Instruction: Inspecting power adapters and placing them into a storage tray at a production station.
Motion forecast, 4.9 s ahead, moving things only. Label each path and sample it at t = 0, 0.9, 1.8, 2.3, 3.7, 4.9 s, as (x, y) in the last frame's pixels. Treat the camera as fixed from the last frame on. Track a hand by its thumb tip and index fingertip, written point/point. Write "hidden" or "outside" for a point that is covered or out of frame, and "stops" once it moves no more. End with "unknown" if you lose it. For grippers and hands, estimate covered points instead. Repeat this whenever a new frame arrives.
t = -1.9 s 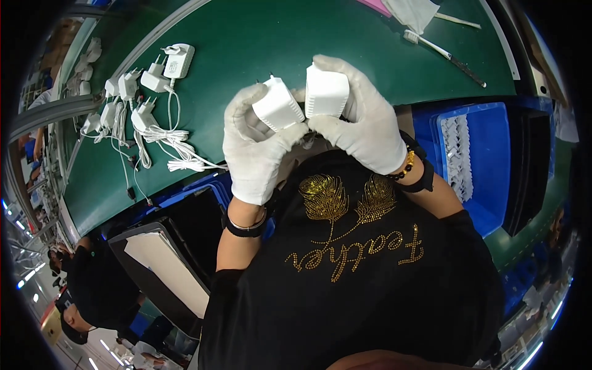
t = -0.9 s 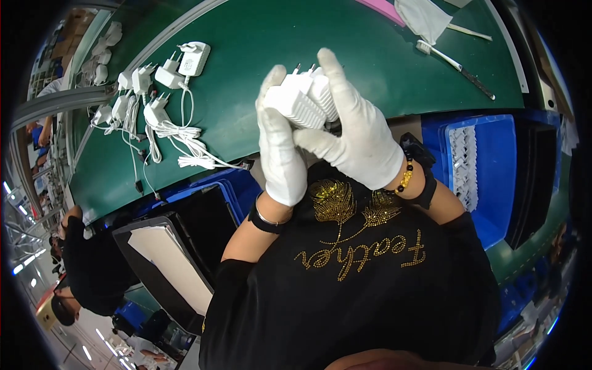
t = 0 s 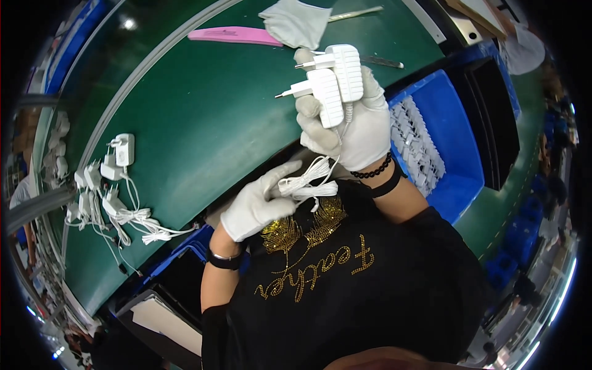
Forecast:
white power adapter: (325, 96) (475, 146) hidden hidden hidden hidden
white power adapter: (346, 72) (482, 148) hidden hidden hidden hidden
white power adapter: (124, 149) (124, 149) (124, 149) (124, 149) (252, 111) (240, 144)
white power adapter: (111, 169) (111, 169) (113, 165) (114, 163) (216, 151) (219, 166)
left hand: (299, 205)/(300, 169) (408, 136)/(420, 131) (329, 174)/(330, 162) (111, 156)/(100, 161) (243, 163)/(196, 132) (239, 173)/(197, 148)
right hand: (371, 62)/(294, 54) (479, 149)/(483, 140) (396, 169)/(397, 164) (343, 72)/(345, 42) (239, 132)/(251, 87) (246, 172)/(230, 114)

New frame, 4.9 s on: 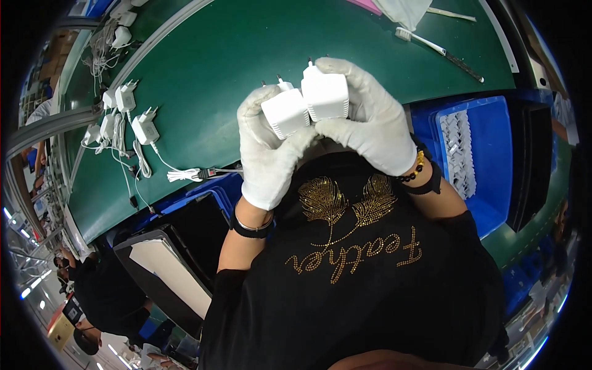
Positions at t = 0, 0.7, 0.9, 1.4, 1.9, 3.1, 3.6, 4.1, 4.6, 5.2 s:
white power adapter: (325, 94) (338, 97) (319, 101) (317, 68) (336, 29) (348, 38) (361, 35) (417, 70) (428, 93) (396, 125)
white power adapter: (285, 112) (269, 120) (270, 111) (263, 74) (314, 39) (329, 45) (342, 55) (396, 91) (405, 113) (421, 149)
white power adapter: hidden hidden hidden hidden hidden hidden (296, 107) (288, 153) (252, 83) (287, 75)
bunch of white power adapters: hidden hidden hidden (99, 19) (99, 19) outside (185, 34) stops
left hand: (310, 125)/(267, 85) (226, 100)/(280, 90) (218, 103)/(272, 80) (244, 78)/(252, 48) outside outside (208, 115)/(167, 103) (294, 117)/(288, 96) (219, 61)/(222, 75) (399, 107)/(395, 88)
right hand: (319, 127)/(318, 60) (350, 92)/(335, 66) (321, 110)/(316, 65) (295, 94)/(325, 27) (326, 36)/(331, 5) (350, 45)/(335, 16) (384, 34)/(324, 31) (438, 62)/(366, 46) (455, 86)/(375, 62) (417, 124)/(348, 126)

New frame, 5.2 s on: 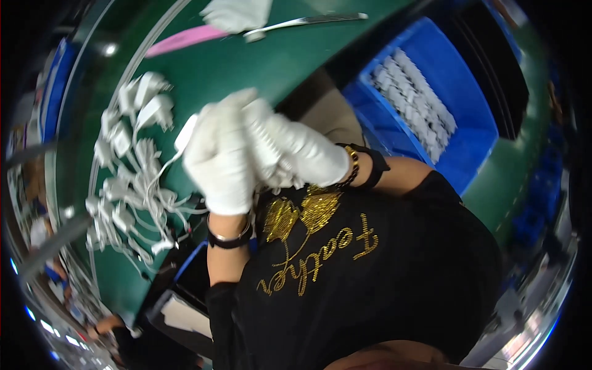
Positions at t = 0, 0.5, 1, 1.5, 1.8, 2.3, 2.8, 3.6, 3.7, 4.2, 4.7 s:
white power adapter: (264, 129) (482, 71) hidden hidden hidden hidden hidden hidden hidden hidden hidden
white power adapter: (259, 148) (474, 55) hidden hidden hidden hidden hidden hidden hidden hidden hidden
white power adapter: (188, 134) (188, 134) (188, 134) (188, 134) (188, 134) hidden hidden (201, 95) (196, 106) (154, 119) (231, 92)
white power adapter: (129, 95) (129, 95) (129, 95) (129, 95) (129, 95) (129, 95) (129, 95) (130, 164) (121, 171) (149, 161) (185, 152)
left hand: (255, 113)/(252, 97) (344, 168)/(345, 157) (405, 119)/(412, 113) (392, 122)/(398, 116) (386, 135)/(389, 120) (225, 127)/(210, 107) (118, 87)/(108, 86) (132, 148)/(137, 136) (106, 172)/(110, 161) (82, 345)/(55, 314) (212, 150)/(173, 126)
right hand: (276, 117)/(237, 152) (512, 85)/(461, 29) (500, 102)/(489, 90) (407, 144)/(416, 141) (405, 143)/(410, 142) (427, 105)/(432, 103) (211, 133)/(189, 114) (208, 119)/(194, 87) (194, 125)/(186, 90) (154, 140)/(149, 104) (225, 122)/(221, 73)

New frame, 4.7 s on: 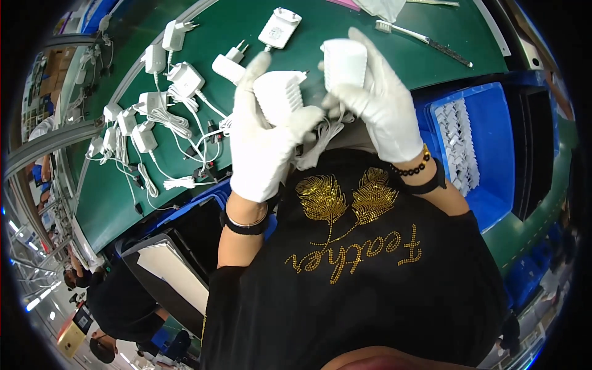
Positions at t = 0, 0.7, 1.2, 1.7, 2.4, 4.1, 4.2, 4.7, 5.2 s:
white power adapter: (344, 64) (353, 92) (349, 73) (383, 26) (527, 60) hidden hidden hidden hidden
white power adapter: (279, 95) (316, 112) (285, 89) (368, 35) (509, 49) hidden hidden hidden hidden
white power adapter: (229, 68) (229, 68) (229, 68) (229, 68) (188, 83) (227, 67) (224, 65) hidden hidden
left hand: (319, 109)/(268, 63) (338, 134)/(305, 82) (231, 87)/(284, 61) (303, 101)/(300, 74) (236, 70)/(237, 61) (297, 100)/(289, 73) (289, 93)/(280, 68) (263, 76)/(257, 59) (252, 69)/(245, 59)
right hand: (336, 89)/(340, 41) (342, 115)/(346, 60) (351, 98)/(361, 47) (403, 24)/(363, 10) (542, 84)/(507, 33) outside unknown

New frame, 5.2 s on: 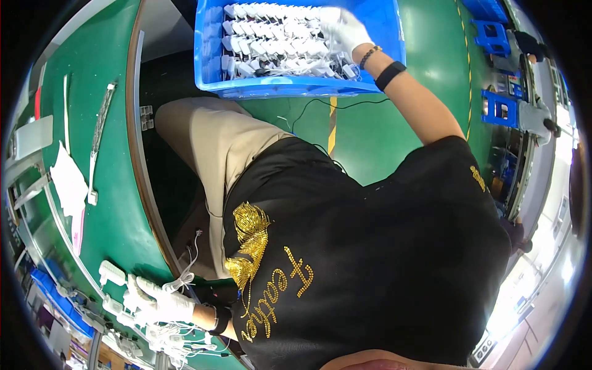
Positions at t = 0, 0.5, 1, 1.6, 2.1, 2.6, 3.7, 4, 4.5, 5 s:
white power adapter: hidden hidden hidden hidden hidden hidden (139, 284) (139, 284) (133, 307) (144, 287)
white power adapter: (113, 273) (113, 273) (113, 273) (113, 273) (113, 273) (113, 273) (127, 282) (138, 278) (119, 291) (121, 276)
left hand: (137, 280)/(131, 278) (139, 283)/(133, 280) (138, 284)/(133, 282) (140, 285)/(134, 283) (142, 285)/(138, 280) (151, 281)/(145, 280) (159, 298)/(143, 309) (155, 316)/(143, 327) (135, 328)/(123, 312) (153, 310)/(133, 292)
right hand: (322, 20)/(328, 14) (331, 70)/(335, 67) (334, 76)/(340, 69) (338, 56)/(334, 58) (280, 12)/(276, 11) (238, 8)/(241, 7) (119, 269)/(93, 274) (143, 270)/(124, 278) (126, 303)/(102, 279) (136, 290)/(105, 259)

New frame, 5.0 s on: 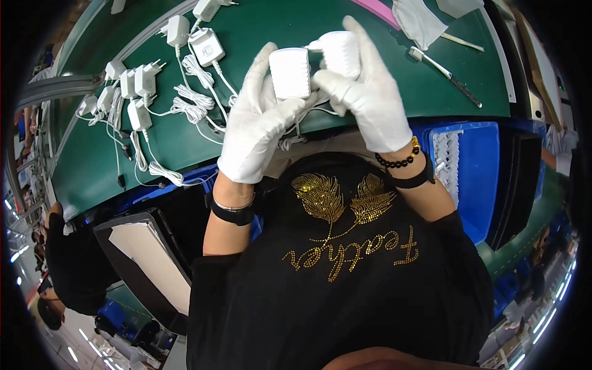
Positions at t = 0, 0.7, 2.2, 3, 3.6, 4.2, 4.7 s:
white power adapter: (290, 73) (284, 79) (299, 68) (359, 75) (349, 83) (350, 78) (351, 63)
white power adapter: (339, 55) (322, 69) (317, 70) (382, 71) (368, 78) (368, 72) (372, 58)
left hand: (303, 98)/(276, 51) (305, 99)/(278, 53) (319, 65)/(289, 24) outside outside outside outside
right hand: (322, 73)/(340, 30) (325, 91)/(326, 42) (301, 84)/(318, 13) (373, 86)/(374, 49) (349, 101)/(368, 53) (349, 95)/(369, 47) (354, 77)/(371, 32)

